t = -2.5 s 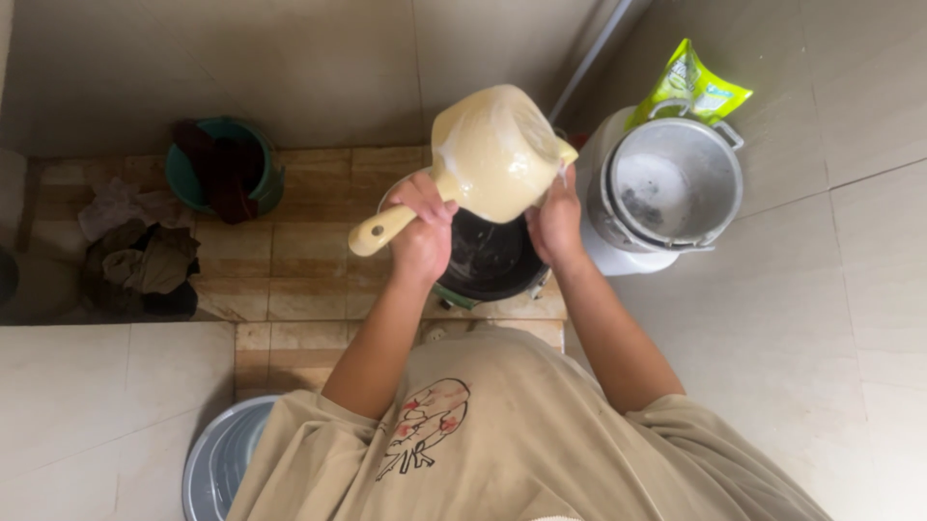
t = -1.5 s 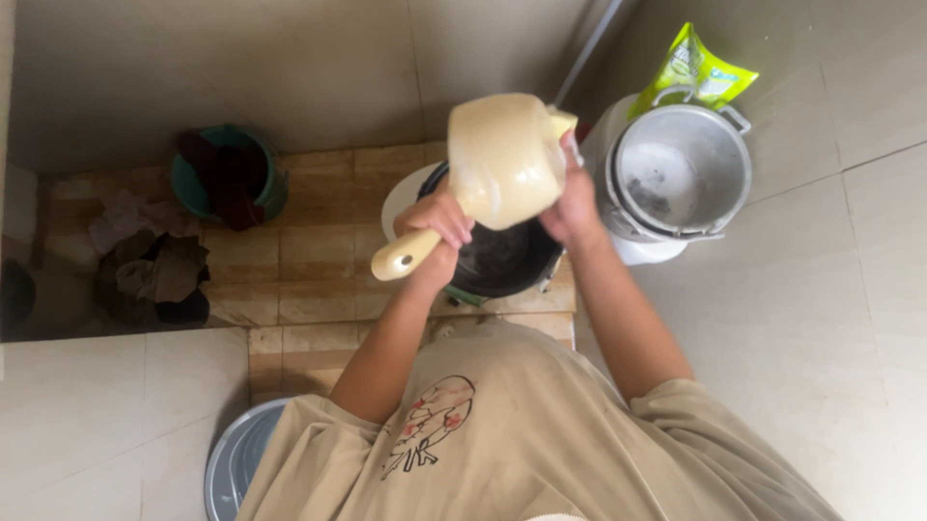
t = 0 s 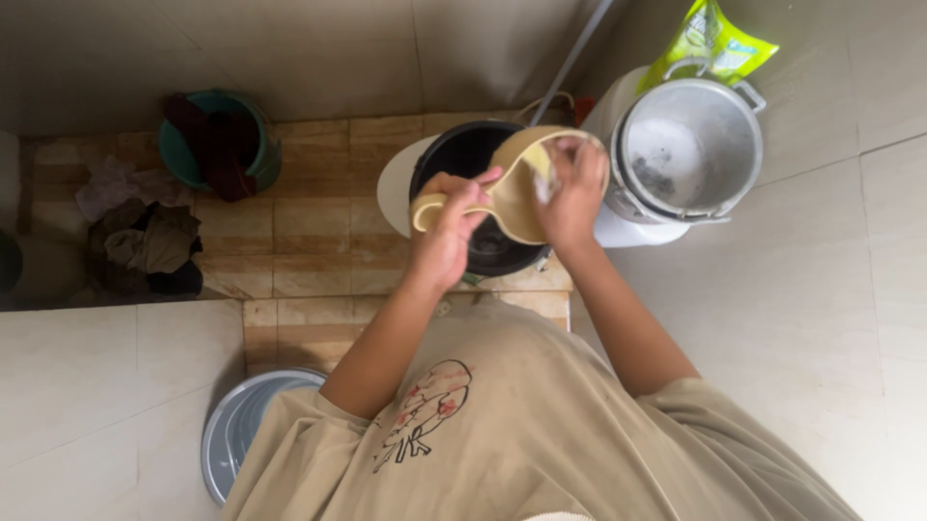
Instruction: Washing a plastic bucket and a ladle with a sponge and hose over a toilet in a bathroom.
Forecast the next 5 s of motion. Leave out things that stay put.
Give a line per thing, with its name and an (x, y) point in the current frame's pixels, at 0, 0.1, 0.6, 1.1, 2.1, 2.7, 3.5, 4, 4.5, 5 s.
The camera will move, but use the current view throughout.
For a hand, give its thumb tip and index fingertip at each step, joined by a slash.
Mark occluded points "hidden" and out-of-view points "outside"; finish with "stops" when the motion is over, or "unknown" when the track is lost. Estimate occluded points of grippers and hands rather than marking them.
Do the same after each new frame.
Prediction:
yellow plastic ladle: (527, 188) (538, 183) (499, 171) (509, 154) (520, 180) (496, 197) (542, 138) (467, 156) (400, 162) (345, 176)
yellow sponge: (540, 165) (540, 160) (523, 155) (476, 199) (474, 208) (509, 187) (525, 189) (503, 207) (450, 245) (436, 227)
black plastic bucket: (478, 191) (478, 191) (478, 191) (478, 191) (478, 191) (478, 191) (478, 191) (478, 191) (478, 191) (464, 149)
left hand: (468, 186)/(466, 193) (478, 190)/(470, 200) (425, 181)/(420, 189) (406, 161)/(418, 159) (413, 158)/(442, 172) (382, 178)/(408, 191) (428, 201)/(440, 212) (452, 243)/(461, 226) (408, 223)/(406, 215) (401, 215)/(388, 208)
right hand: (533, 180)/(537, 146) (525, 169)/(536, 137) (513, 203)/(508, 175) (472, 214)/(478, 171) (482, 211)/(472, 198) (531, 206)/(517, 195) (525, 194)/(517, 176) (516, 220)/(502, 201) (457, 259)/(455, 241) (436, 230)/(432, 228)

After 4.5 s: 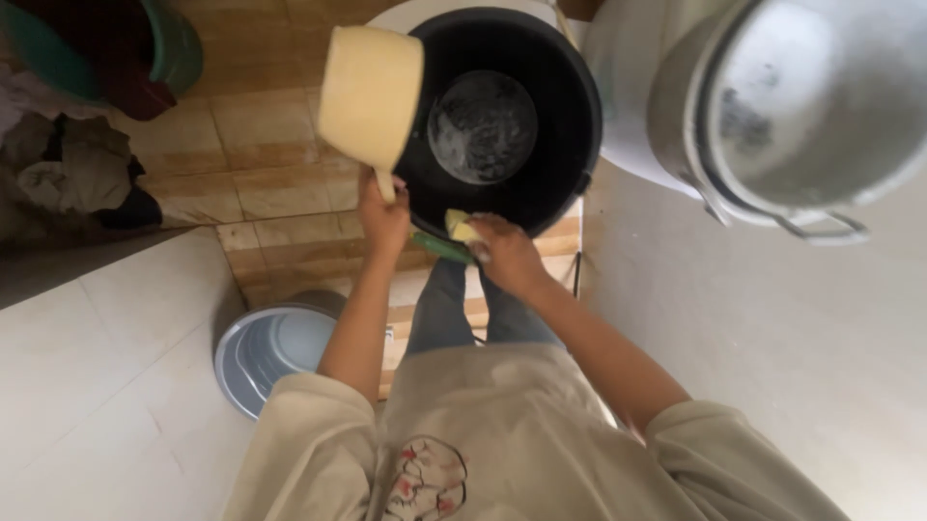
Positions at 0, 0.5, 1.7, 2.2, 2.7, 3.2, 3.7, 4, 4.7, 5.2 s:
yellow plastic ladle: (371, 101) (295, 135) (329, 128) (346, 115) (349, 117) (368, 121) (351, 125) (345, 123) (330, 113) (350, 113)
yellow sponge: (462, 227) (437, 158) (567, 155) (441, 35) (518, 207) (490, 92) (544, 123) (455, 113) (432, 88) (528, 228)
black plastic bucket: (490, 124) (499, 132) (509, 136) (527, 132) (525, 136) (536, 132) (526, 137) (531, 126) (525, 131) (527, 139)
left hand: (400, 193)/(394, 183) (388, 184)/(368, 170) (397, 174)/(388, 172) (411, 177)/(400, 167) (411, 177)/(398, 166) (421, 178)/(407, 172) (409, 180)/(403, 173) (406, 177)/(398, 169) (404, 180)/(397, 171) (408, 173)/(400, 171)
right hand: (474, 246)/(469, 221) (438, 165)/(432, 157) (569, 167)/(574, 167) (453, 70)/(452, 29) (515, 220)/(531, 208) (494, 123)/(492, 90) (521, 153)/(530, 142) (454, 127)/(458, 94) (425, 118)/(434, 85) (535, 234)/(540, 229)

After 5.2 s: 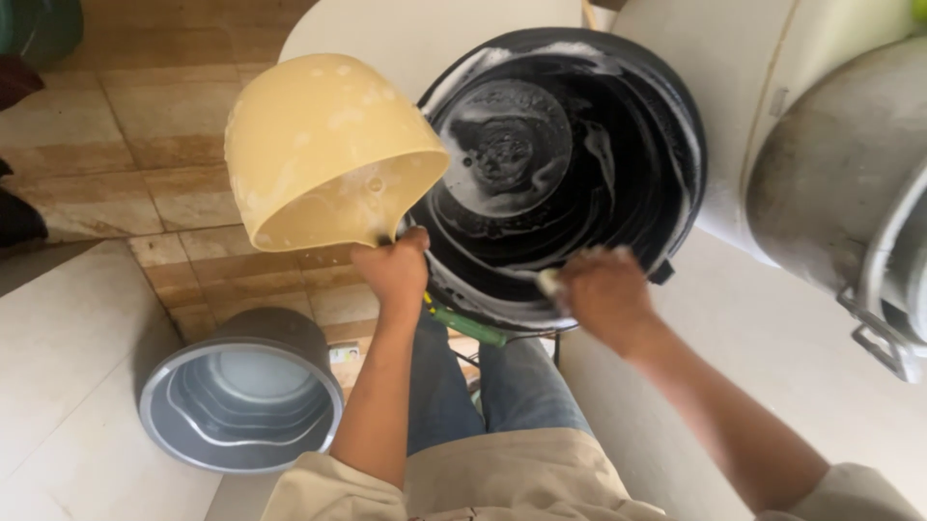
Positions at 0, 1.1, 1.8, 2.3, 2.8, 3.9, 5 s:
yellow plastic ladle: (336, 156) (310, 157) (319, 154) (322, 189) (338, 202) (311, 189) (312, 205)
yellow sponge: (555, 282) (449, 219) (531, 71) (450, 170) (521, 273) (588, 76) (580, 119)
black plastic bucket: (553, 179) (546, 175) (547, 185) (545, 175) (553, 178) (537, 166) (536, 172)
right hand: (565, 292)/(567, 283) (446, 235)/(445, 216) (536, 136)/(536, 128) (441, 182)/(433, 170) (531, 293)/(527, 265) (543, 122)/(560, 88) (542, 159)/(552, 133)

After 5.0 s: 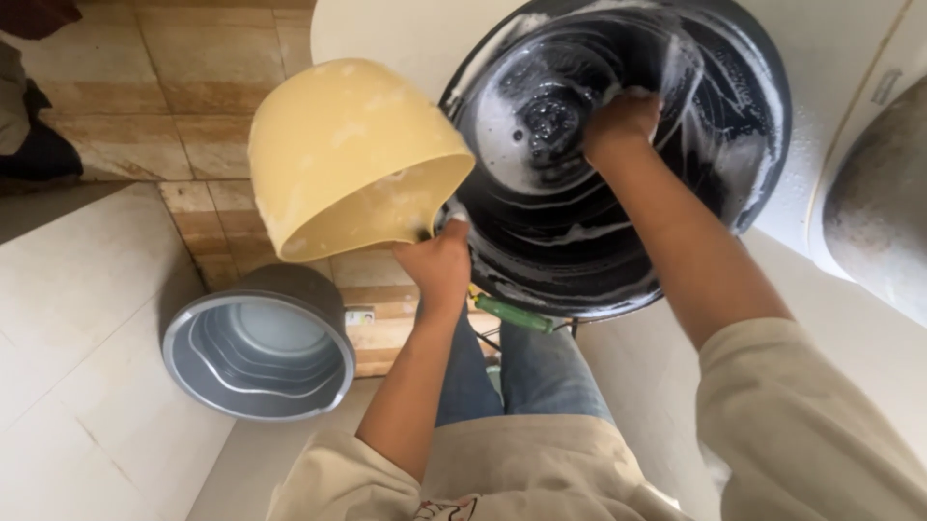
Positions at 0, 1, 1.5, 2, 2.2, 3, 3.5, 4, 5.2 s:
yellow plastic ladle: (359, 162) (309, 171) (471, 171) (582, 214) (603, 197) (591, 160) (626, 208) (606, 372) (606, 372)
yellow sponge: (634, 98) (576, 294) outside outside stops
black plastic bucket: (608, 152) (605, 194) (670, 234) (670, 234) (670, 234) (571, 145) (562, 143) (544, 156) (544, 156)
cream spray hose with nozzle: hidden (742, 64) (742, 64) (742, 64) (742, 64) (666, 45) (687, 364) (692, 346) (716, 363)
left hand: (456, 218)/(442, 209) (434, 238)/(409, 229) (445, 276)/(423, 241) (530, 297)/(541, 257) (537, 283)/(555, 245) (518, 249)/(529, 234) (526, 279)/(547, 268) outside (566, 338)/(575, 300)
right hand: (595, 138)/(609, 111) (633, 366)/(626, 331) outside (911, 477)/outside (801, 348)/(818, 351) (625, 159)/(628, 147) (702, 316)/(722, 297) (815, 325)/(793, 314) (706, 397)/(729, 390)

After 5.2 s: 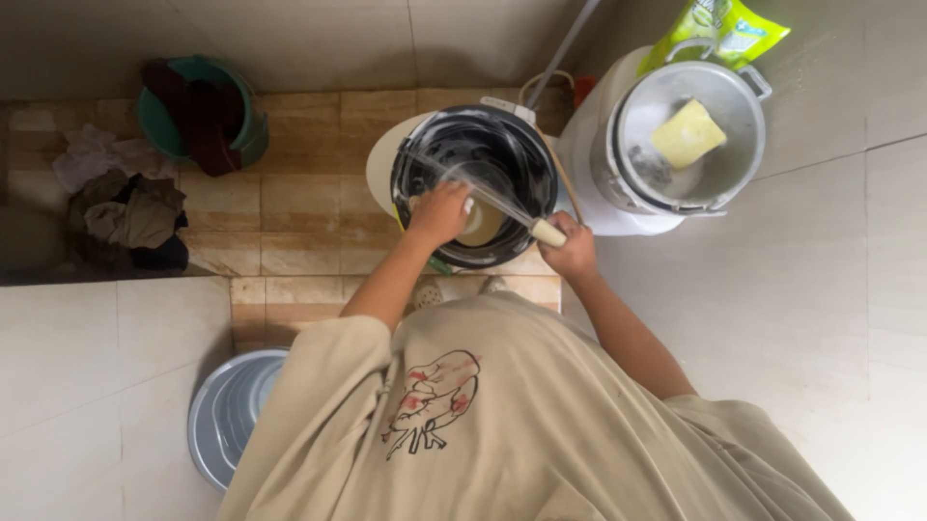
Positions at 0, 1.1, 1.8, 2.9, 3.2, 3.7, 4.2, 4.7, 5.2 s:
black plastic bucket: (475, 184) (475, 182) (481, 178) (472, 163) stops
cream spray hose with nozzle: (552, 233) (573, 221) (568, 232) (515, 250) (519, 251) (545, 242) (566, 220) (573, 205) (556, 192)
left hand: (465, 206)/(469, 188) (410, 236)/(397, 199) (421, 231)/(410, 227) (431, 225)/(414, 214) (433, 229)/(407, 222) (429, 232)/(399, 220) (431, 231)/(401, 223) stops
right hand: (539, 234)/(547, 225) (563, 224)/(566, 216) (560, 234)/(561, 222) (521, 253)/(513, 241) (527, 257)/(519, 246) (553, 246)/(550, 234) (569, 224)/(571, 210) (574, 211)/(575, 205) (564, 196)/(575, 191)

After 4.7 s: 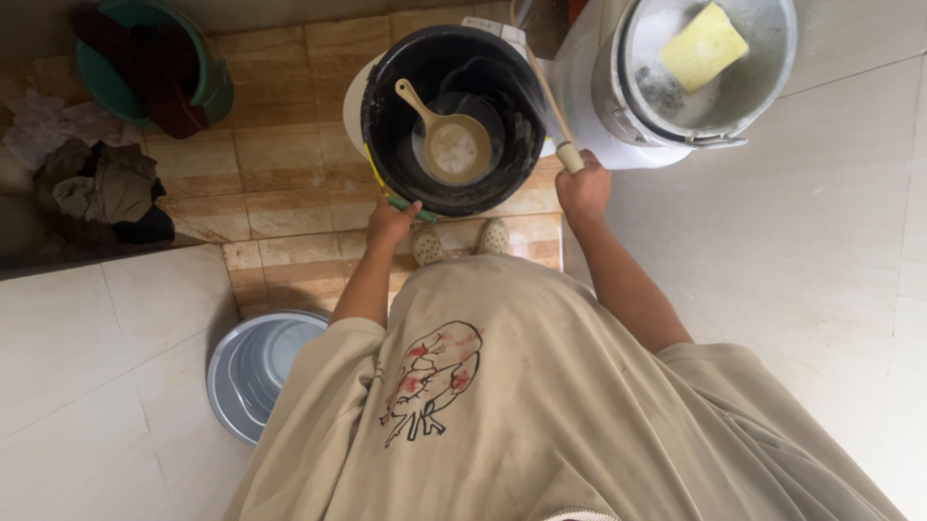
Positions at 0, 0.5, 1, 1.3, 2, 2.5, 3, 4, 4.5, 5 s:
cream spray hose with nozzle: (571, 158) (551, 142) (529, 144) (525, 148) (526, 155) (561, 170) (542, 193) (541, 182) (550, 179) (550, 182)
left hand: (420, 203)/(386, 197) (422, 205)/(392, 200) (418, 204)/(388, 199) (417, 203)/(390, 201) (416, 205)/(388, 202) (394, 190)/(386, 198) (394, 171)/(387, 157) (409, 210)/(416, 192) stops
right hand: (573, 166)/(573, 159) (561, 148)/(573, 140) (534, 137)/(560, 130) (536, 149)/(549, 142) (532, 152)/(548, 146) (552, 193)/(554, 170) (542, 214)/(539, 187) (549, 192)/(546, 174) (547, 197)/(550, 179) (546, 201)/(551, 182)

